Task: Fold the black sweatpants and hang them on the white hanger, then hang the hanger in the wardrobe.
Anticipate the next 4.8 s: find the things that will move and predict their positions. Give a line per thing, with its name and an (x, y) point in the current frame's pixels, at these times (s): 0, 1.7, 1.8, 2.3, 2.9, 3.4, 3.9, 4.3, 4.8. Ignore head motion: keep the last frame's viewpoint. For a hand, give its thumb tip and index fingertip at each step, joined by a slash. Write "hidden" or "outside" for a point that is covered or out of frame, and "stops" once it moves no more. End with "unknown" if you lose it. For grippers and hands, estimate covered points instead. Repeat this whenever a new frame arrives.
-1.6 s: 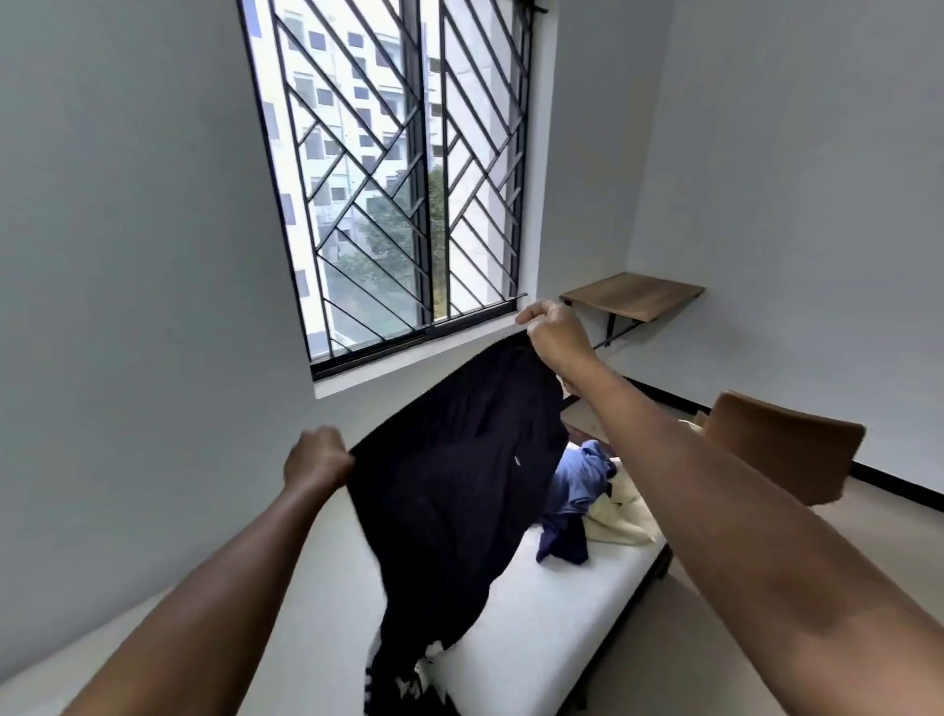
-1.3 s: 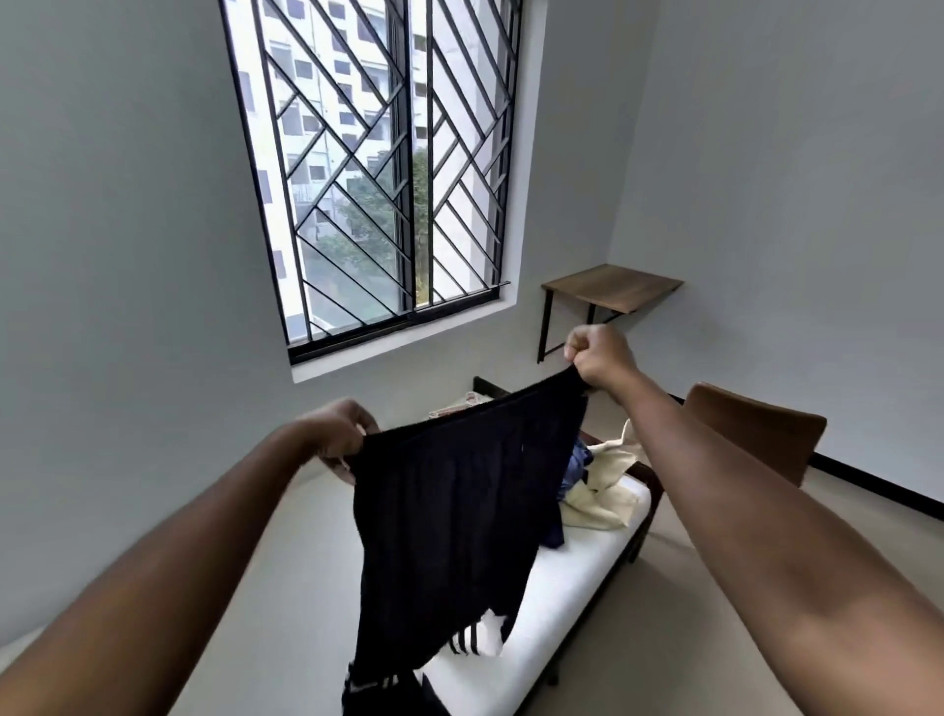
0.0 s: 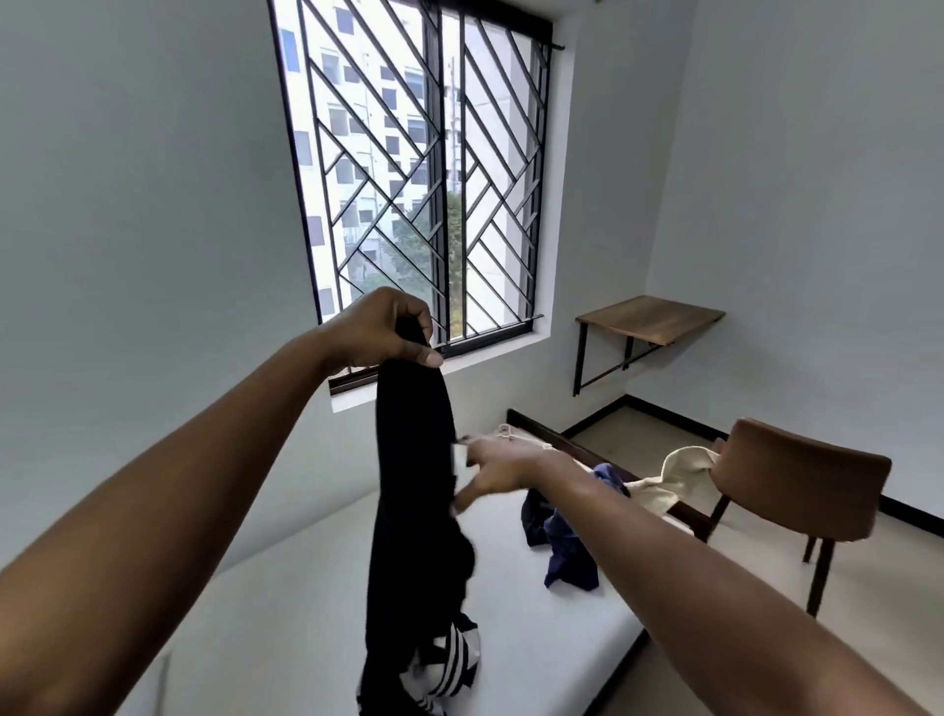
black sweatpants with white stripes: (416, 531) (491, 467) (502, 471) (496, 458) (537, 458) (568, 442) (492, 558) (453, 575) (465, 583)
left hand: (440, 366)/(422, 349) (492, 294)/(500, 261) (505, 300)/(516, 267) (503, 260)/(475, 257) (503, 224)/(480, 224) (536, 299)/(537, 271) (466, 514)/(477, 495) (432, 528)/(440, 518) (438, 532)/(439, 523)

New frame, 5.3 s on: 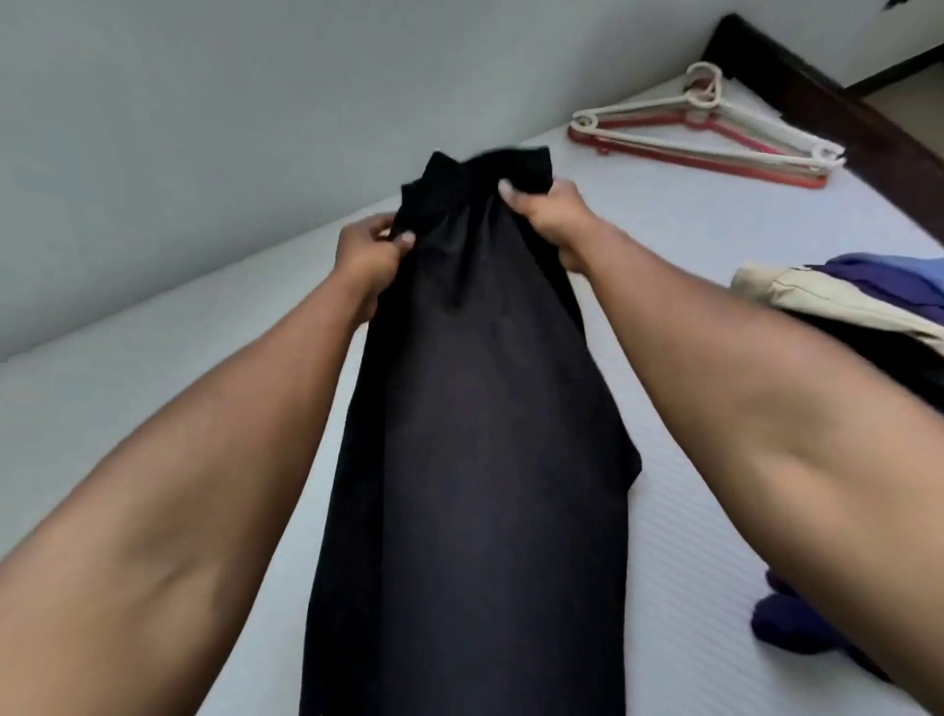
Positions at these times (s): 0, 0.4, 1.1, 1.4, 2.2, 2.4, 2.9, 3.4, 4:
black sweatpants with white stripes: (479, 517) (485, 534) outside outside outside outside outside outside outside
left hand: (412, 240)/(408, 227) (365, 410)/(359, 420) outside outside outside outside outside outside outside
right hand: (491, 194)/(502, 206) (629, 314)/(609, 342) outside outside outside outside outside outside outside

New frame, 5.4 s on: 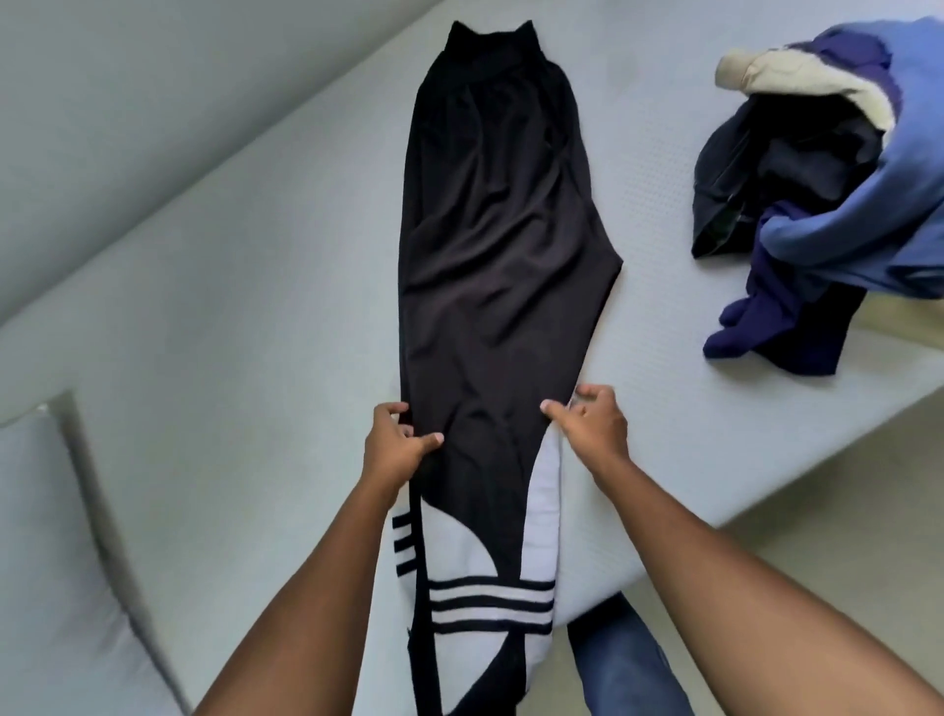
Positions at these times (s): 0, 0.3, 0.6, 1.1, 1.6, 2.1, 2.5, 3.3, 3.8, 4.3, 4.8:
black sweatpants with white stripes: (490, 354) (483, 372) (475, 399) (466, 446) (458, 459) (473, 415) (475, 415) (469, 440) (472, 432) (474, 405) (496, 351)
left hand: (443, 436)/(410, 411) (389, 507)/(369, 512) (448, 706)/(444, 674) outside/(428, 706) (359, 606)/(356, 591) (441, 707)/(426, 690) outside/(399, 709) (394, 613)/(397, 664) outside (402, 540)/(401, 542) (426, 302)/(422, 302)
right hand: (547, 402)/(580, 391) (514, 567)/(531, 557) (488, 715)/(496, 686) (469, 712)/(473, 700) (509, 616)/(507, 613) outside/(490, 690) outside (447, 700)/(458, 689) (480, 707)/outside (550, 525)/(554, 494) (585, 294)/(579, 278)

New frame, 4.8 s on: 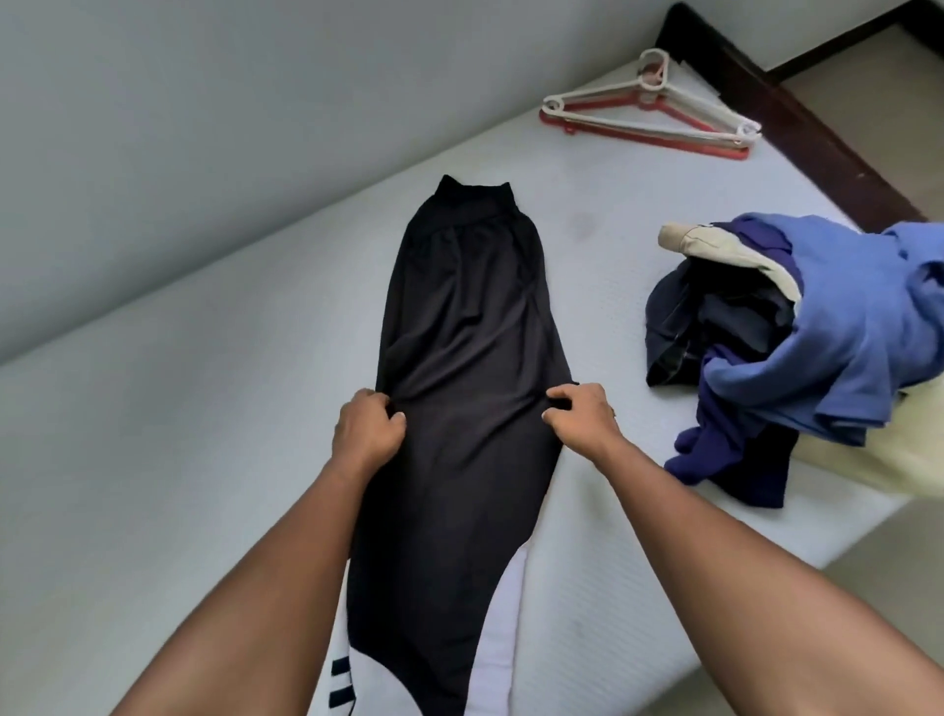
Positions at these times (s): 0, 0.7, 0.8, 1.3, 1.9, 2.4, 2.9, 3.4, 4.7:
black sweatpants with white stripes: (460, 465) (446, 491) (443, 493) (433, 506) (457, 430) (470, 402) (473, 381) (467, 390) (479, 263)
left hand: (395, 411)/(391, 409) (375, 689)/(356, 679) outside (369, 512)/(384, 505) (419, 478)/(378, 443) (449, 406)/(422, 371) (406, 290)/(396, 269) (371, 338)/(370, 342) (621, 235)/(617, 198)
right hand: (549, 414)/(544, 397) (478, 693)/(487, 685) outside (499, 509)/(495, 516) (464, 479)/(504, 445) (495, 384)/(495, 373) (528, 237)/(530, 218) (580, 329)/(571, 323) (695, 162)/(684, 154)

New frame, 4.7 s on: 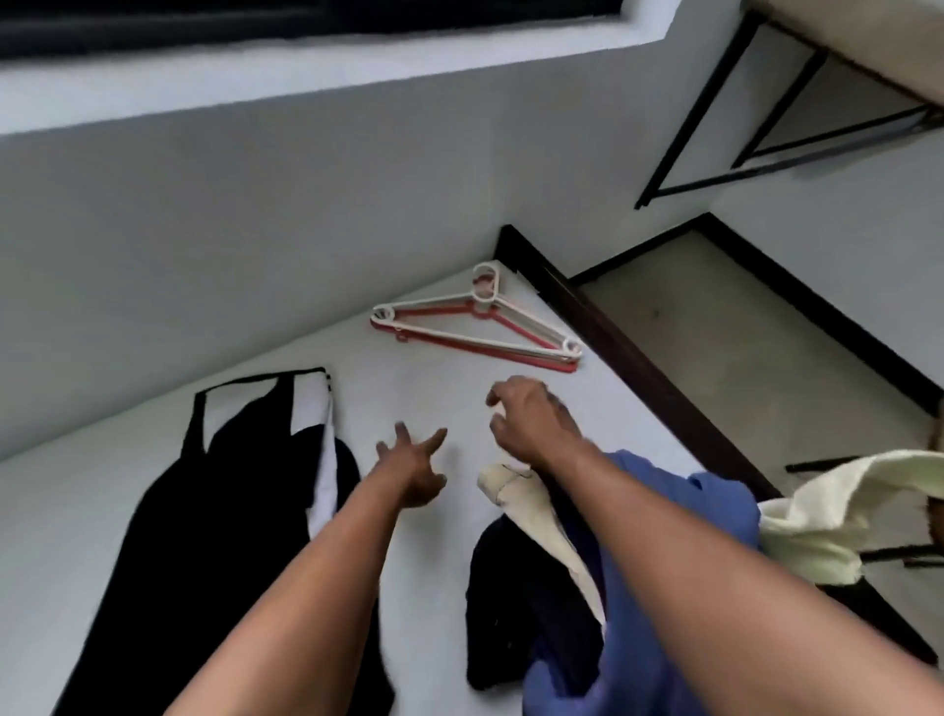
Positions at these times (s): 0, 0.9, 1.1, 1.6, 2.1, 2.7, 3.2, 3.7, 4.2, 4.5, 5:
black sweatpants with white stripes: (207, 576) (207, 576) (207, 576) (207, 576) (207, 576) outside outside outside outside outside outside
white plastic hanger: (479, 320) (493, 317) (475, 356) (288, 610) outside outside outside outside outside outside outside
left hand: (440, 476)/(440, 426) (450, 477)/(440, 437) (451, 465)/(433, 433) (173, 694)/(183, 713) outside outside unknown
right hand: (501, 414)/(494, 399) (517, 346)/(517, 350) (510, 396)/(499, 399) outside outside outside outside outside outside outside outside

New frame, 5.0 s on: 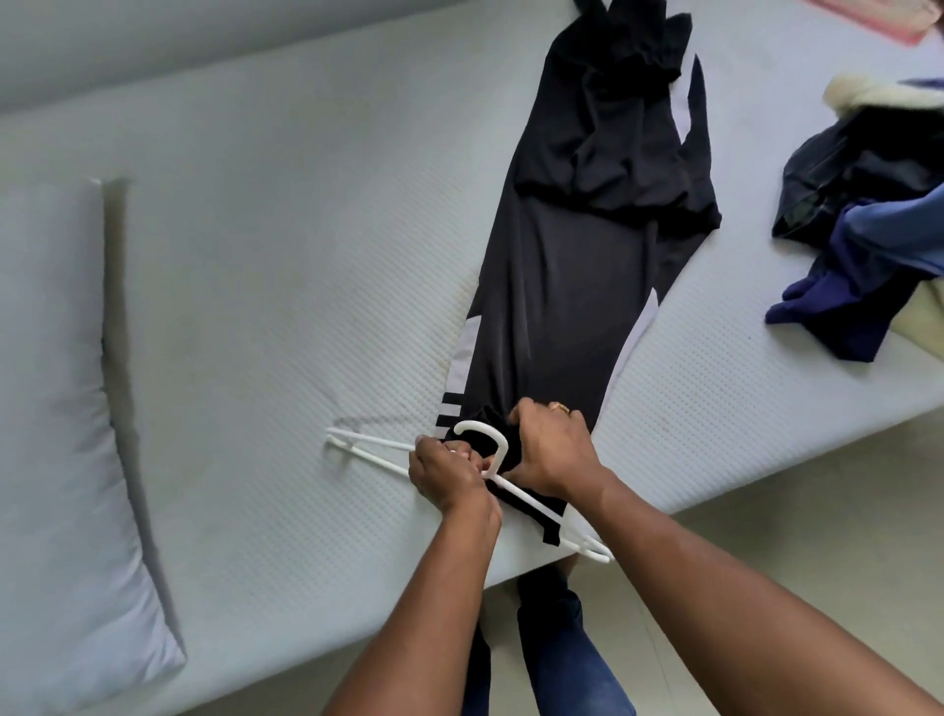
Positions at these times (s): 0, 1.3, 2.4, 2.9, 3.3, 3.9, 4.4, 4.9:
black sweatpants with white stripes: (583, 258) (587, 237) (583, 224) (587, 218) (590, 205) (581, 215) (586, 202) (591, 203)
white plastic hanger: (475, 480) (536, 399) (529, 404) (512, 431) (523, 418) stops
left hand: (432, 450)/(443, 453) (483, 366)/(503, 369) (518, 382)/(523, 385) (486, 436)/(494, 459) (499, 365)/(492, 349) (593, 160)/(579, 110) (567, 198)/(586, 176) (568, 252)/(579, 216)
right hand: (490, 475)/(519, 428) (582, 253)/(592, 261) (618, 204)/(632, 196) (610, 213)/(609, 214) (623, 180)/(632, 173) (635, 199)/(669, 164) (646, 206)/(667, 191) (632, 244)/(635, 217)

